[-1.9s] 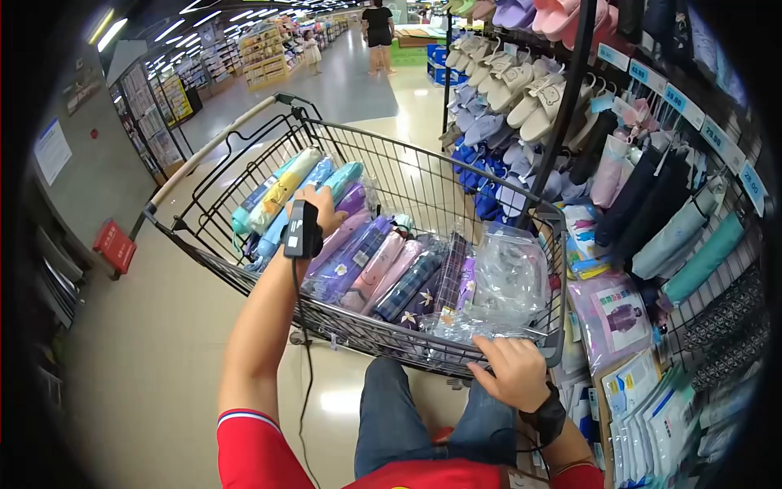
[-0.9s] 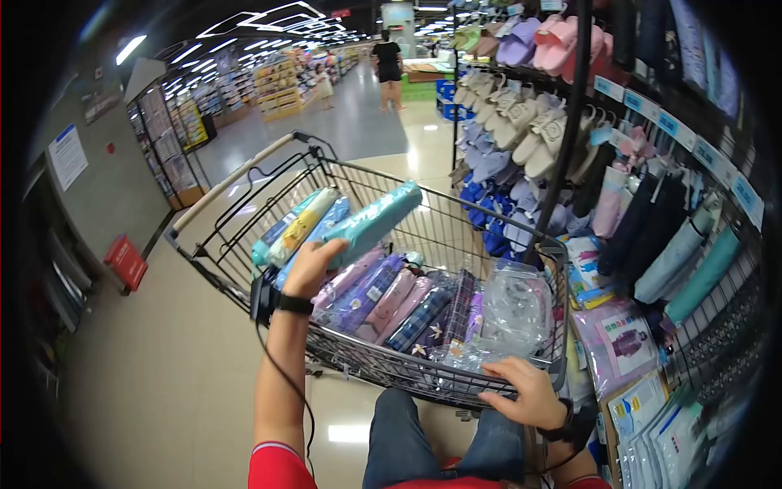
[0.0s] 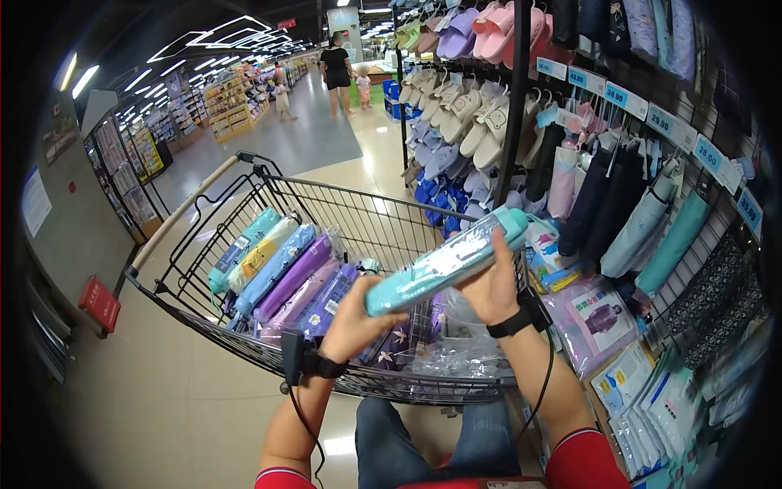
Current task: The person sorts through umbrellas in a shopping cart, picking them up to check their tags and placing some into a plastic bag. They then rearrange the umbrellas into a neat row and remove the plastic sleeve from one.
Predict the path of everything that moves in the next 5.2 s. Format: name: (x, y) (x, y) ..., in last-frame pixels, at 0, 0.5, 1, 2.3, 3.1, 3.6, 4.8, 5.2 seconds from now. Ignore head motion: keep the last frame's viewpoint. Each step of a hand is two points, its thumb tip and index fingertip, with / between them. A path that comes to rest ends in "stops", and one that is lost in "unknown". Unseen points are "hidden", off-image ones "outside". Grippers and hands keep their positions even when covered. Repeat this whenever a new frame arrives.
teal folded umbrella: (445, 263) (423, 252) (421, 268) (406, 318) (401, 326) (397, 325) (302, 291) (265, 270)
clear plastic umbrella sleeve: (440, 265) (397, 256) (292, 305) hidden hidden hidden hidden hidden
left hand: (406, 317)/(385, 283) (315, 266)/(319, 279) (257, 298)/(259, 301) (423, 326)/(416, 291) (420, 326)/(412, 295) (418, 325)/(408, 302) (310, 277)/(282, 263) (258, 260)/(222, 247)
right hand: (501, 230)/(462, 230) (500, 228)/(463, 232) (492, 232)/(476, 235) (427, 295)/(414, 270) (448, 278)/(438, 272) (445, 284)/(434, 269) (423, 304)/(431, 263) (426, 306)/(437, 265)

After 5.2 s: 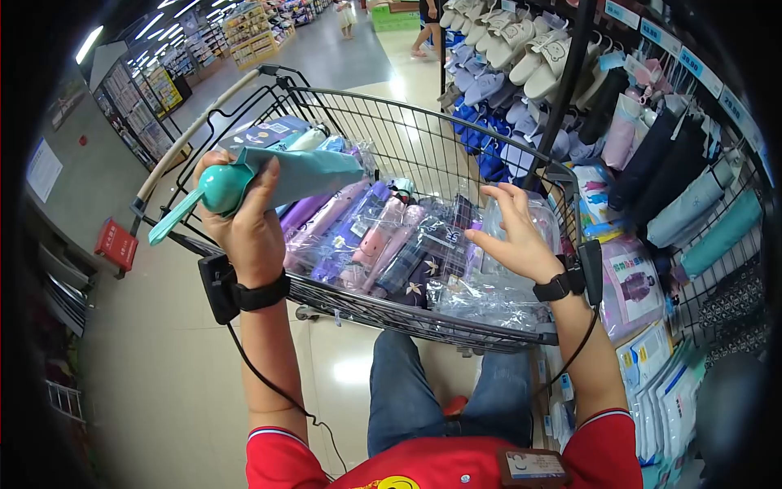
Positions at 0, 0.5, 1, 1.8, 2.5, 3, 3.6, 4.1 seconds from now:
teal folded umbrella: (281, 178) (287, 218) (291, 218) (298, 221) (295, 220) (279, 225) stops
left hand: (272, 167)/(226, 153) (258, 202)/(238, 198) (260, 204)/(241, 199) (263, 205)/(243, 197) (265, 204)/(245, 196) (280, 205)/(261, 194) (291, 209)/(275, 194) (290, 210)/(273, 195)
right hand: (473, 237)/(489, 190) (468, 242)/(478, 196) (464, 256)/(471, 209) (526, 181)/(535, 162) (491, 199)/(498, 179) (461, 239)/(460, 228) (451, 297)/(442, 284) (453, 297)/(446, 275)

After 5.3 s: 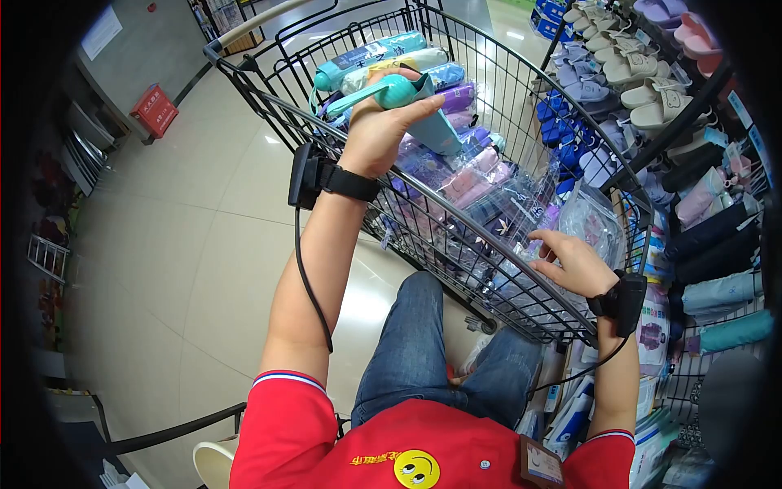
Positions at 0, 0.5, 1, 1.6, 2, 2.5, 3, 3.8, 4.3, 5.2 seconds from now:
teal folded umbrella: (424, 116) (423, 116) (421, 116) (423, 116) (444, 108) (536, 101) (593, 214) stops
pale yellow folded umbrella: (409, 62) (409, 62) (409, 62) (409, 62) (409, 62) (409, 62) (409, 62) (409, 62) (409, 62) (491, 156)
light blue folded umbrella: (445, 76) (445, 76) (445, 76) (445, 76) (445, 76) (445, 76) (445, 76) (445, 76) (441, 78) (525, 191)
purple folded umbrella: (456, 98) (456, 98) (456, 98) (456, 98) (456, 98) (456, 98) (456, 98) (456, 98) (440, 106) (514, 169)
left hand: (437, 105)/(419, 77) (438, 103)/(420, 78) (440, 102)/(421, 78) (439, 104)/(420, 78) (440, 101)/(418, 78) (458, 82)/(426, 57) (438, 157)/(437, 123) (395, 143)/(387, 64) (400, 129)/(362, 81) (477, 209)/(451, 183)

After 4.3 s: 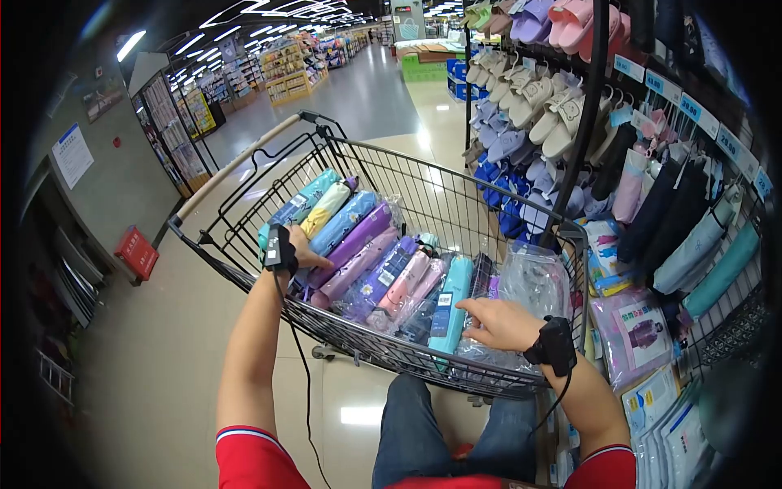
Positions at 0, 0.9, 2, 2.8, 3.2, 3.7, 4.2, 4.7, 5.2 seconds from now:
teal folded umbrella in clear sleeve: (299, 204) (299, 204) (353, 241) (452, 278) (449, 284) (443, 282) (459, 281) (475, 274) (445, 282)
pale yellow folded umbrella: (325, 209) (409, 268) (414, 282) stops
light blue folded umbrella: (341, 224) (436, 291) (457, 305) stops
purple folded umbrella: (353, 242) (428, 271) (433, 280) (433, 280) (433, 280) (433, 280) (433, 280) (433, 280) hidden
left hand: (331, 270)/(293, 235) (407, 317)/(386, 299) (334, 247)/(336, 257) (445, 305)/(452, 283) (454, 316)/(447, 278) (448, 300)/(435, 286) (443, 291)/(432, 291) (353, 200)/(350, 195) (315, 250)/(299, 234)
right hand: (469, 334)/(462, 307) (471, 338)/(467, 314) (462, 336)/(454, 298) (457, 333)/(447, 294) (442, 325)/(450, 279) (453, 307)/(457, 272) (452, 319)/(457, 286) (467, 277)/(470, 248) (459, 349)/(451, 325)

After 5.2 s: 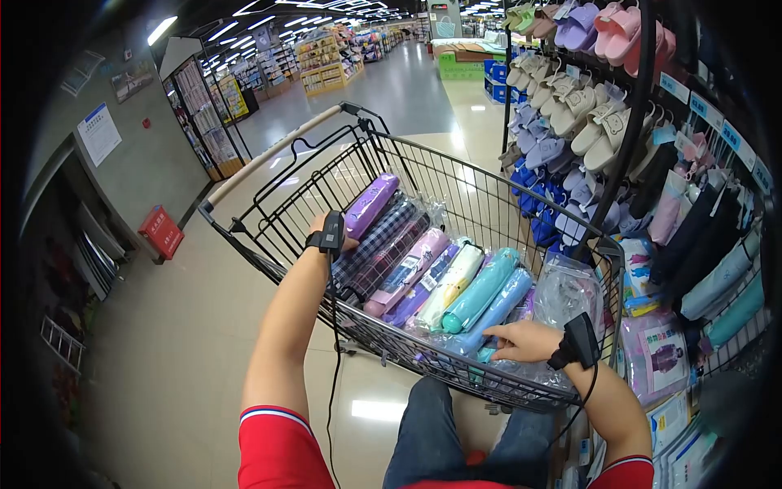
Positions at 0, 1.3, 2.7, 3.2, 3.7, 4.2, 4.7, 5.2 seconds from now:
purple folded umbrella with lettering: (369, 205) (430, 282) stops
clear plastic bag with green label: (567, 293) (567, 293) (567, 293) (564, 303) (568, 303) (579, 295) (599, 274) (682, 301)
left hand: (353, 247)/(336, 229) (352, 270)/(343, 239) (390, 291)/(386, 262) (385, 278)/(379, 263) (386, 276)/(377, 263) (382, 274)/(372, 265) (383, 272)/(378, 265) (375, 267)/(373, 259)
right hand: (493, 360)/(487, 335) (539, 293)/(544, 280) (546, 293)/(551, 292) (537, 342)/(538, 339) (532, 339)/(533, 337) (542, 326)/(543, 327) (582, 330)/(581, 326) (676, 363)/(671, 358)

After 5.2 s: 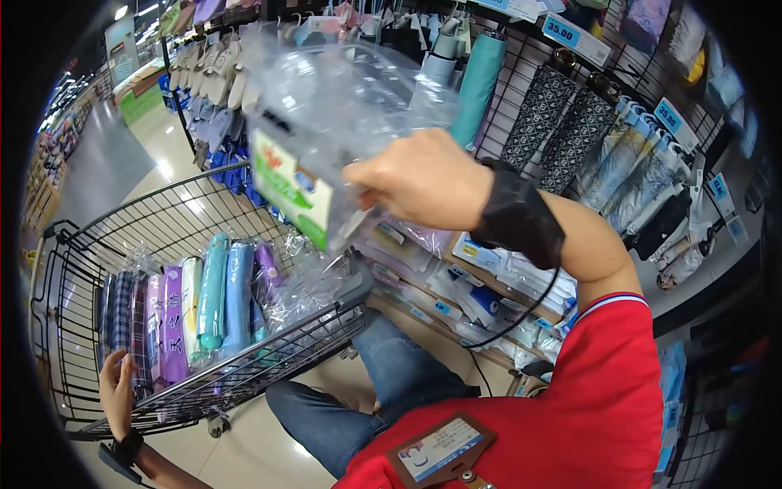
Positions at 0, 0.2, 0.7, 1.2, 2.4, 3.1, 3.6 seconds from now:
clear plastic bag with green label: (336, 141) (421, 142) (491, 191) (484, 189) (476, 197) stops
black wire shopping cart: (195, 303) (195, 303) (195, 303) (196, 302) (186, 291) (188, 291) (187, 299)
left hand: (125, 357)/(123, 351) (125, 358)/(123, 353) (116, 359)/(124, 373) (170, 386)/(153, 387) (187, 312)/(178, 339) (250, 310)/(238, 340) (294, 408)/(285, 407)
right hand: (382, 194)/(372, 195) (439, 193)/(443, 185) (485, 221)/(485, 221) (478, 233)/(482, 217) (356, 174)/(348, 196) (376, 155)/(365, 174) (388, 344)/(384, 333)

